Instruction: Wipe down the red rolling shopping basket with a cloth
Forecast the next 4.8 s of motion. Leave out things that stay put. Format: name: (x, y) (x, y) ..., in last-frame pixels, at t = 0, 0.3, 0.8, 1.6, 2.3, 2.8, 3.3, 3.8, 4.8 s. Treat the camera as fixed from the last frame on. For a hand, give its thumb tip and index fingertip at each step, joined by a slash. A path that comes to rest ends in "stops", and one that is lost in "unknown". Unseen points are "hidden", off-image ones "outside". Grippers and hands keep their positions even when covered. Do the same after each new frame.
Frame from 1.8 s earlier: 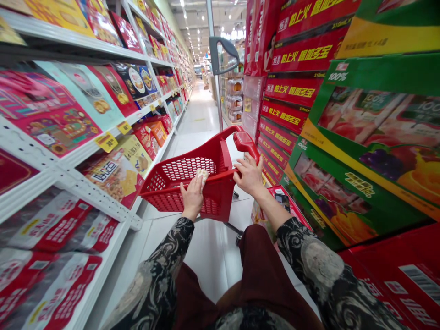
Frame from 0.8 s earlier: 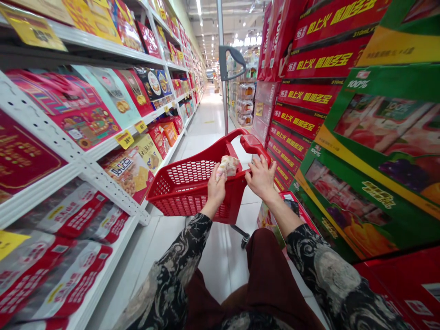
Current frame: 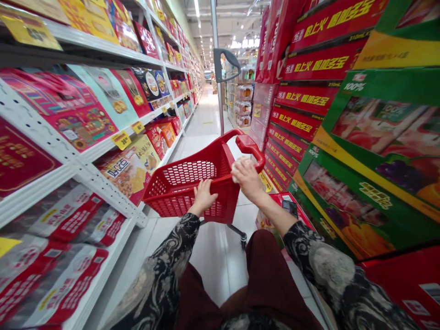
white cloth: (240, 165) (239, 167) (221, 183) (242, 170) (245, 169) (241, 173) (225, 187) (239, 180) (253, 185)
red rolling shopping basket: (203, 182) (203, 182) (206, 182) (208, 183) (213, 182) (213, 187) (218, 189) stops
left hand: (215, 194)/(213, 181) (214, 196)/(213, 182) (216, 196)/(216, 181) (216, 198)/(216, 184) (203, 203)/(203, 191) (205, 206)/(205, 191) (198, 210)/(196, 195) (195, 212)/(193, 197) (227, 204)/(226, 185)
right hand: (239, 176)/(231, 172) (240, 175)/(233, 170) (224, 188)/(215, 180) (243, 180)/(238, 171) (243, 177)/(240, 170) (241, 181)/(236, 175) (226, 194)/(220, 187) (240, 190)/(233, 185) (252, 199)/(245, 192)

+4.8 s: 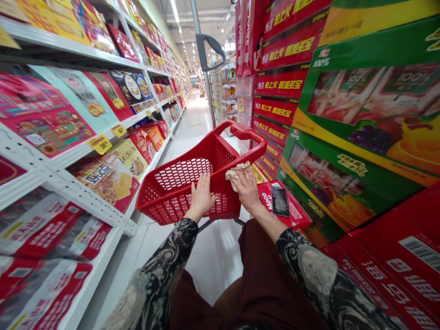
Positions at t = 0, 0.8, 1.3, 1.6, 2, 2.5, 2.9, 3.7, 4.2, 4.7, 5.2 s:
white cloth: (237, 171) (227, 186) (247, 160) (237, 171) (242, 153) (224, 192) (221, 185) (208, 193) (203, 187) (236, 146) (215, 167)
left hand: (213, 193)/(210, 174) (233, 189)/(236, 187) (220, 187)/(215, 171) (209, 196)/(204, 177) (209, 197)/(204, 178) (208, 198)/(204, 179) (207, 200)/(204, 180) (193, 202)/(190, 185) (190, 203)/(185, 187) stops
right hand: (238, 185)/(230, 180) (227, 201)/(230, 178) (250, 170)/(244, 157) (238, 185)/(229, 177) (244, 167)/(234, 158) (225, 201)/(217, 197) (223, 196)/(215, 191) (211, 205)/(201, 202) (202, 201)/(194, 196) (237, 159)/(228, 148) (216, 174)/(208, 169)

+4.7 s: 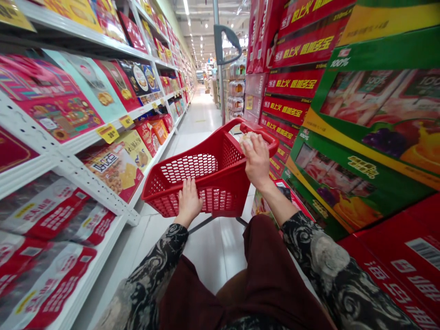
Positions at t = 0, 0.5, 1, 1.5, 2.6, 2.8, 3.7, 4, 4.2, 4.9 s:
white cloth: (248, 141) (226, 161) (232, 157) (244, 152) (240, 151) (230, 158) (223, 161) (227, 158) (231, 160) (233, 165)
left hand: (199, 197)/(193, 179) (198, 197)/(194, 180) (199, 197)/(193, 180) (199, 196)/(194, 179) (213, 189)/(211, 172) (214, 189)/(211, 172) (213, 188)/(211, 172) (217, 178)/(215, 163) (232, 169)/(232, 156) (235, 167)/(235, 158)
right hand: (248, 154)/(240, 143) (226, 168)/(218, 163) (234, 163)/(225, 159) (248, 159)/(240, 151) (242, 160)/(234, 151) (231, 169)/(224, 161) (225, 170)/(218, 164) (228, 169)/(224, 157) (231, 171)/(230, 154) (243, 166)/(234, 158)

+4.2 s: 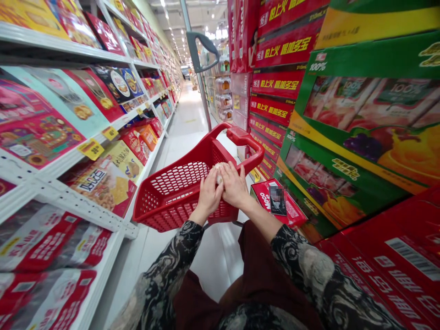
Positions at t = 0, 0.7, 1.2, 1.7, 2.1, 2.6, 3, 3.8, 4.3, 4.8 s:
white cloth: (219, 174) (221, 178) (204, 185) (205, 186) (212, 181) (213, 182) (185, 195) (196, 189) (178, 198) (187, 193)
left hand: (220, 183)/(219, 169) (224, 180)/(223, 171) (204, 192)/(204, 181) (205, 191)/(204, 182) (213, 188)/(213, 178) (214, 188)/(215, 178) (186, 202)/(187, 192) (196, 195)/(197, 187) (180, 203)/(180, 194) (189, 197)/(190, 189)
right hand: (220, 185)/(218, 167) (232, 179)/(222, 172) (232, 180)/(224, 172) (224, 182)/(218, 173) (223, 182)/(217, 173) (221, 183)/(216, 174) (221, 182)/(216, 174) (215, 181)/(212, 172) (213, 189)/(206, 180) (218, 184)/(212, 176)

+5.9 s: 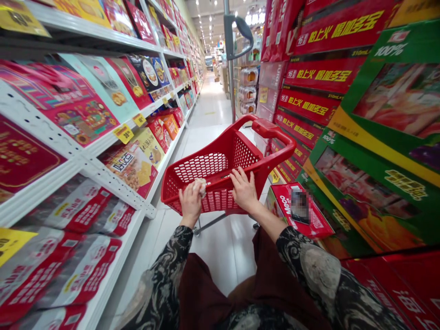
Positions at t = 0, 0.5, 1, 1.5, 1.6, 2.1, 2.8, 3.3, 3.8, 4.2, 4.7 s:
white cloth: (199, 186) (192, 189) (211, 183) (226, 176) (235, 170) (222, 175) (280, 148) (279, 146) (233, 173) (236, 194) (235, 199)
red rolling shopping basket: (224, 171) (224, 170) (224, 171) (222, 172) (221, 171) (220, 172) (222, 173) (220, 177) (220, 179) (222, 178) (219, 180)
left hand: (199, 193)/(201, 183) (192, 195)/(193, 186) (210, 190)/(211, 181) (223, 181)/(223, 169) (229, 178)/(226, 164) (221, 191)/(221, 175) (222, 193)/(219, 178) (207, 199)/(203, 183) (207, 204)/(204, 186) (207, 204)/(205, 185) (240, 205)/(239, 200)
right hand: (235, 188)/(229, 174) (235, 189)/(229, 175) (236, 190)/(230, 175) (233, 187)/(228, 173) (230, 187)/(223, 173) (219, 186)/(217, 175) (280, 156)/(275, 148) (280, 158)/(273, 147) (237, 184)/(227, 180) (239, 205)/(230, 200) (242, 204)/(236, 193)

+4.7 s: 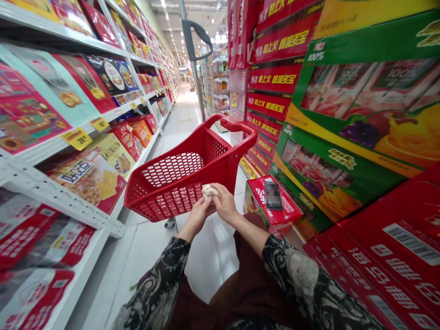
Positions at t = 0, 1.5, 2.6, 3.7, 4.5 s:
white cloth: (209, 192) (207, 164) (197, 195) (173, 188) (167, 205)
left hand: (214, 196)/(214, 194) (183, 191)/(176, 179) (174, 204)/(173, 185) (151, 219)/(142, 198) (139, 227)/(136, 203)
right hand: (216, 196)/(209, 185) (209, 171)/(199, 165) (196, 204)/(190, 204) (172, 201)/(163, 200) (169, 220)/(161, 220)

